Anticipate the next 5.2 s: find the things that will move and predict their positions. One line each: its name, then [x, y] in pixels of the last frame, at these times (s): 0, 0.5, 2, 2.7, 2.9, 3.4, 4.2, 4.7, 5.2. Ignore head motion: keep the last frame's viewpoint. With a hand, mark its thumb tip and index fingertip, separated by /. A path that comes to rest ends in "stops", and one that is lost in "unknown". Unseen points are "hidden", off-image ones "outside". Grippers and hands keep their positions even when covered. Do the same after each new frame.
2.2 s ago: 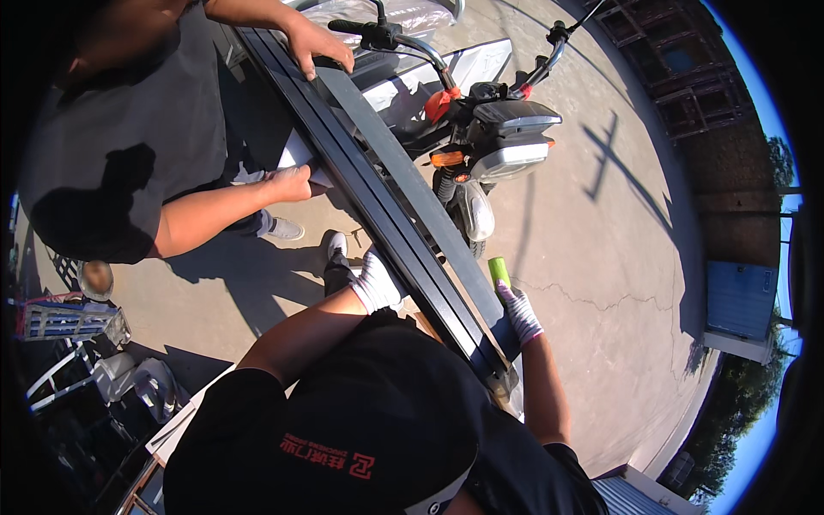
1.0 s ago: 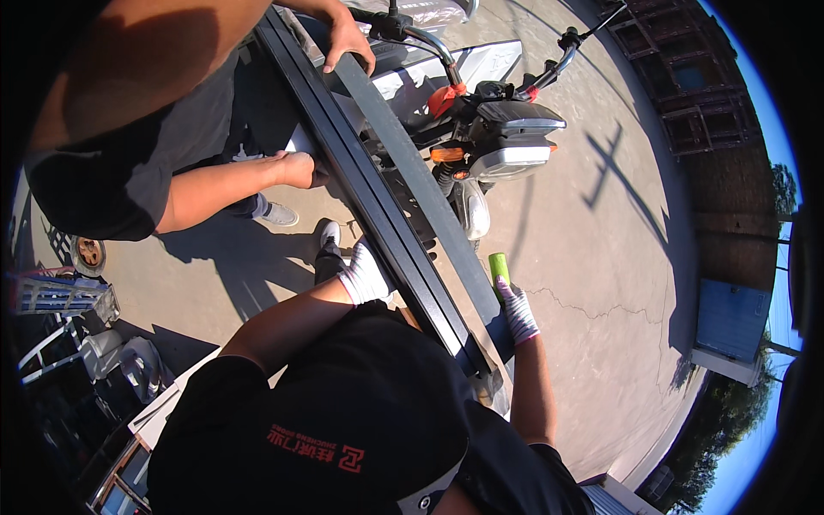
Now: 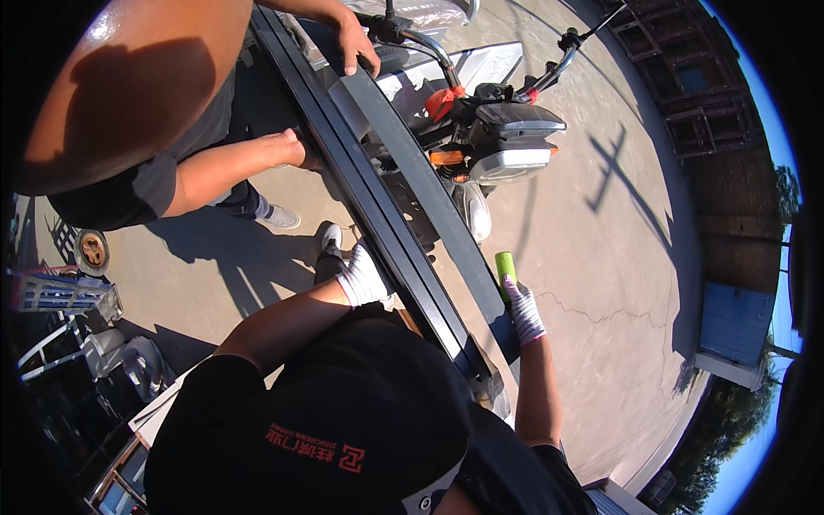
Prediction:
green roll of wrapping film: [506, 268] [508, 267] [489, 274] [483, 276] [484, 274] [486, 266] [483, 271] [485, 265] [526, 304]
long grey metal profile: [430, 191] [435, 195] [419, 207] [413, 209] [414, 207] [424, 204] [421, 207] [431, 215] [471, 285]
bundle of dark metal profiles with a wrapped end: [380, 212] [383, 215] [395, 219] [392, 225] [389, 224] [387, 234] [396, 236] [403, 254] [419, 301]
left hand: [379, 215]/[413, 226] [378, 216]/[411, 228] [382, 214]/[409, 220] [375, 218]/[401, 221] [374, 216]/[399, 218] [361, 224]/[391, 229] [371, 228]/[402, 230] [368, 229]/[390, 244] [375, 294]/[376, 283]
right hand: [504, 278]/[498, 287] [506, 276]/[499, 284] [485, 284]/[484, 298] [479, 286]/[477, 294] [478, 283]/[476, 292] [484, 276]/[479, 284] [478, 282]/[477, 287] [482, 276]/[480, 276] [516, 316]/[512, 307]

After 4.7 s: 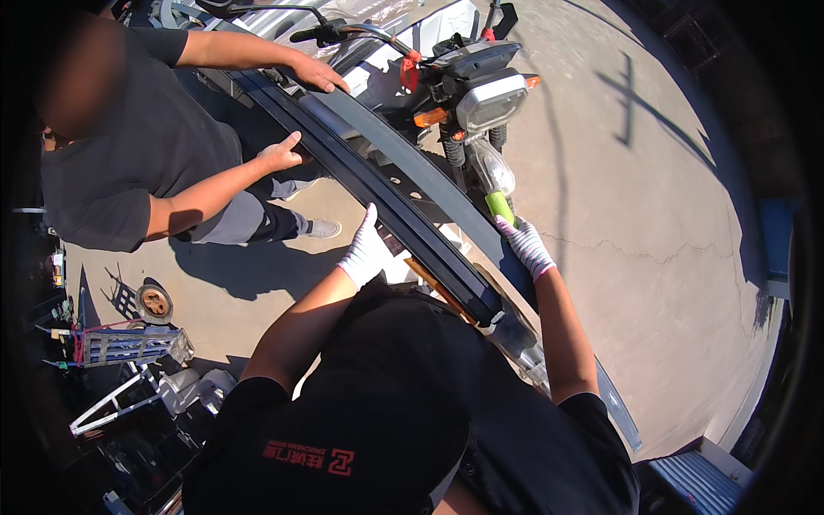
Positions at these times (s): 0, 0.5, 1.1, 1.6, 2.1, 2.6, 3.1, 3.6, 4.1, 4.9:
green roll of wrapping film: [500, 209] [540, 228] [382, 334] [387, 369] [401, 397] [386, 396] [368, 379] [350, 372] [354, 393] [462, 385]
long grey metal profile: [425, 173] [464, 218] stops
bundle of dark metal profiles with a wrapped end: [390, 206] [473, 294] stops
left hand: [370, 202]/[398, 211] [395, 261]/[396, 253] [361, 336]/[355, 313] [355, 364]/[349, 360] [383, 392]/[390, 384] [367, 395]/[368, 386] [350, 379]/[350, 366] [332, 380]/[330, 378] [364, 377]/[362, 374] [473, 387]/[480, 364]
right hand: [496, 219]/[501, 223] [529, 242]/[528, 237] [372, 355]/[398, 321] [378, 387]/[408, 355] [391, 404]/[412, 380] [379, 404]/[401, 382] [360, 390]/[376, 370] [347, 382]/[365, 357] [357, 387]/[359, 372] [507, 388]/[490, 380]

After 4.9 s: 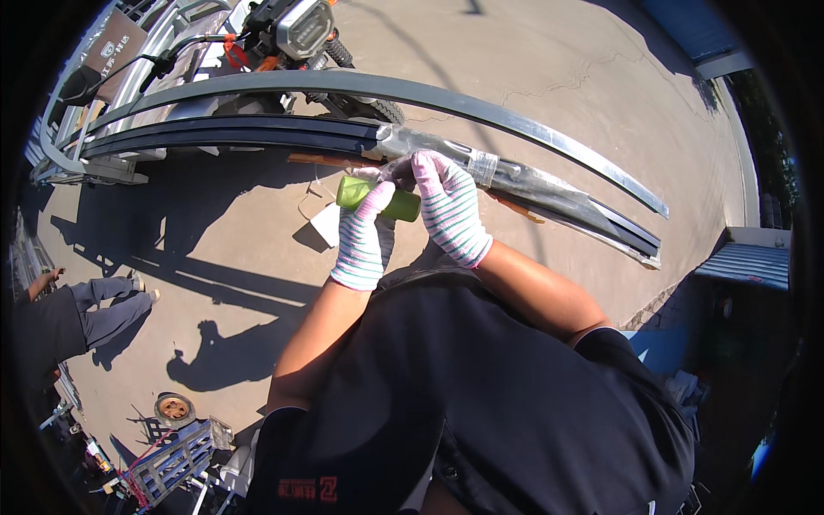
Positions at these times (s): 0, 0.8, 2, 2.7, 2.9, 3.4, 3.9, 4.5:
green roll of wrapping film: [379, 200] [459, 148] [393, 222] hidden hidden hidden [466, 87] [442, 120]
long grey metal profile: [422, 95] [422, 95] [385, 151] [383, 145] [392, 152] [374, 129] [379, 115] [406, 106]
left hand: [387, 189]/[382, 169] [479, 140]/[460, 130] [390, 212]/[394, 213] [396, 213]/[402, 202] [388, 186]/[367, 176] [461, 114]/[446, 120] [459, 116]/[446, 121] [452, 110]/[431, 116]
right hand: [416, 160]/[399, 173] [507, 43]/[499, 56] [435, 178]/[429, 184] [441, 174]/[432, 177] [439, 170]/[429, 173] [442, 151]/[431, 154] [465, 97]/[456, 92] [461, 138]/[453, 118]

